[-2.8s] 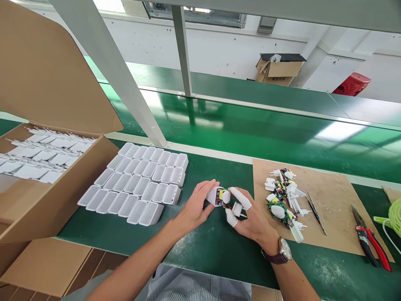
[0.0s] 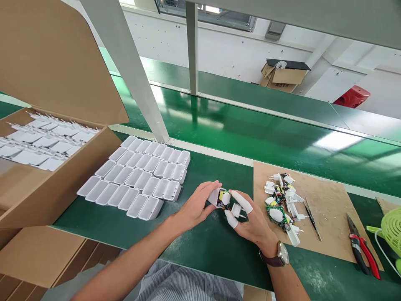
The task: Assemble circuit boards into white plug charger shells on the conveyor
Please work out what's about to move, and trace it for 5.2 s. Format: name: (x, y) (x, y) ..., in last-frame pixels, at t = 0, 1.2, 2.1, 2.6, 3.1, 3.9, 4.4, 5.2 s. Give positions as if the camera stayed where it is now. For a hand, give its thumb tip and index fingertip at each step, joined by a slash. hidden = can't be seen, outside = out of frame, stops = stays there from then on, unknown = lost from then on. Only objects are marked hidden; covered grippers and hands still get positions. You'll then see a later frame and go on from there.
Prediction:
white charger shell: (214, 198) (216, 196) (216, 200) (214, 200) (214, 199) (221, 198) (218, 196) (221, 204)
circuit board with plug cap: (226, 199) (217, 189) (209, 201) (208, 202) (208, 201) (222, 184) (231, 181) (222, 199)
left hand: (217, 205)/(221, 185) (217, 206)/(208, 174) (216, 200)/(209, 175) (217, 200)/(213, 175) (217, 199)/(212, 173) (224, 213)/(215, 185) (222, 209)/(214, 181) (215, 213)/(226, 201)
right hand: (231, 211)/(231, 192) (225, 205)/(216, 196) (225, 205)/(217, 193) (224, 205)/(217, 193) (223, 205)/(218, 191) (225, 199)/(215, 198) (226, 201)/(223, 192) (216, 209)/(222, 183)

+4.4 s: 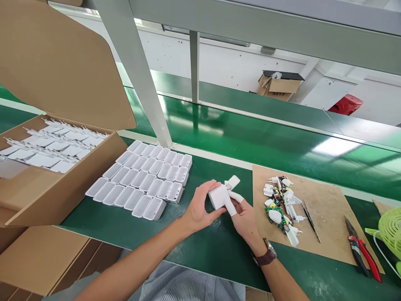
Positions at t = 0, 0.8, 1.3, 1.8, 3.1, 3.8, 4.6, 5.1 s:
white charger shell: (219, 197) (221, 206) (218, 204) (221, 207) (241, 174) stops
circuit board with plug cap: (231, 183) (223, 200) (219, 198) (221, 200) (243, 168) stops
white charger shell: (175, 191) (175, 191) (175, 191) (175, 191) (175, 191) (191, 198) (213, 193) (214, 193)
circuit board with plug cap: (277, 217) (277, 217) (277, 217) (277, 217) (262, 225) (238, 205) (227, 195) (223, 194)
left hand: (223, 210)/(215, 182) (217, 212)/(227, 200) (218, 212)/(224, 204) (220, 218)/(223, 209) (166, 185)/(167, 173) (187, 208)/(188, 211) (218, 199)/(219, 180) (220, 199)/(223, 181)
right hand: (227, 202)/(223, 193) (217, 210)/(223, 185) (218, 212)/(222, 186) (217, 212)/(222, 188) (270, 237)/(264, 219) (241, 217)/(240, 196) (234, 205)/(232, 188) (233, 205)/(230, 187)

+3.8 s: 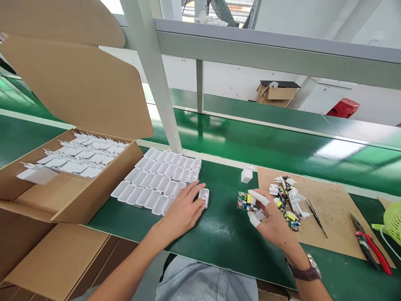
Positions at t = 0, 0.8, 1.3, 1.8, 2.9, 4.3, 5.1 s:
white charger shell: (203, 197) (223, 192) (224, 192) (225, 193) (225, 193) (228, 198) (226, 198)
circuit board with plug cap: (247, 202) (238, 189) (236, 189) (237, 188) (238, 188) (237, 191) (225, 191)
left hand: (201, 204)/(202, 207) (228, 197)/(228, 179) (230, 197)/(232, 180) (230, 197)/(232, 180) (231, 197)/(233, 180) (233, 203)/(237, 184) (227, 197)/(218, 172)
right hand: (250, 212)/(248, 192) (244, 201)/(241, 184) (242, 202)/(239, 183) (243, 202)/(239, 183) (244, 201)/(240, 182) (240, 203)/(239, 186) (234, 201)/(227, 191)

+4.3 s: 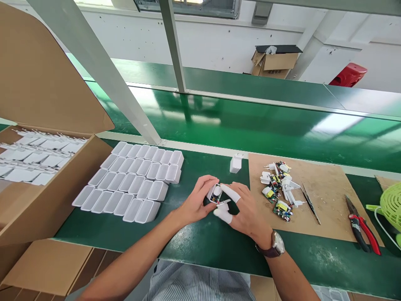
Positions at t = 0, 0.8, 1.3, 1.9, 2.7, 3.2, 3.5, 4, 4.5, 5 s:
circuit board with plug cap: (217, 193) (206, 191) (206, 191) (204, 189) (205, 190) (223, 177) (217, 182) (217, 182) (207, 184) (214, 184)
left hand: (217, 202)/(220, 181) (209, 198)/(196, 169) (212, 199)/(198, 170) (206, 190)/(198, 170) (205, 190)/(199, 170) (218, 207)/(207, 176) (217, 203)/(207, 179) (217, 204)/(207, 177) (211, 198)/(203, 171) (213, 198)/(217, 192)
right hand: (224, 203)/(220, 186) (219, 199)/(210, 190) (220, 198)/(211, 190) (218, 197)/(209, 185) (217, 197)/(209, 187) (221, 189)/(216, 185) (218, 191)/(211, 189) (219, 190)/(212, 189) (214, 196)/(221, 185) (212, 197)/(219, 174)

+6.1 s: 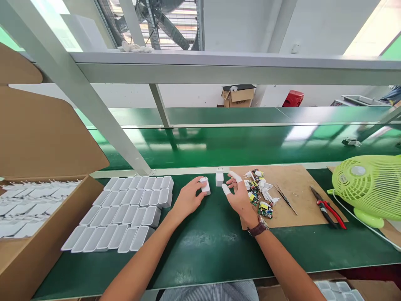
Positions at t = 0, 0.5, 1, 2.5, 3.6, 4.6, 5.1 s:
white charger shell: (205, 186) (214, 176) stops
circuit board with plug cap: (204, 180) (213, 170) (212, 173) stops
white charger shell: (142, 239) (142, 239) (142, 239) (198, 203) (195, 203) (197, 206) (198, 205)
circuit board with plug cap: (266, 210) (266, 210) (266, 210) (214, 206) (205, 203) (206, 206) (198, 198)
left hand: (204, 192)/(209, 185) (211, 181)/(217, 174) (143, 214)/(145, 201) (203, 216)/(196, 191) (199, 210)/(196, 190) (204, 213)/(201, 193) (195, 203)/(197, 190)
right hand: (225, 186)/(228, 173) (220, 181)/(220, 168) (275, 208)/(270, 196) (220, 211)/(211, 194) (213, 209)/(205, 192) (207, 213)/(202, 194) (208, 211)/(199, 201)

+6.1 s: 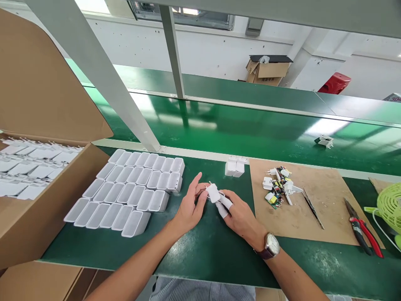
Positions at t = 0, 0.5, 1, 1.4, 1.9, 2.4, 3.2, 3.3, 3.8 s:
white charger shell: (215, 199) (215, 197) (216, 196) (218, 202) (218, 202) (215, 199) (217, 197) (217, 198) (218, 181)
circuit board with plug cap: (213, 193) (210, 193) (212, 191) (219, 188) (216, 189) (217, 190) (218, 190) (219, 190) (219, 173)
left hand: (205, 194)/(201, 173) (206, 190)/(207, 181) (206, 190)/(208, 180) (221, 210)/(214, 182) (222, 210)/(216, 186) (217, 206)/(209, 177) (216, 205)/(222, 198) (216, 206)/(222, 200) (219, 186)/(221, 183)
right hand: (222, 204)/(215, 193) (222, 205)/(214, 194) (223, 203)/(216, 191) (223, 199)/(214, 193) (221, 201)/(210, 196) (216, 207)/(221, 197) (215, 207)/(222, 179) (215, 206)/(222, 179) (225, 199)/(228, 179)

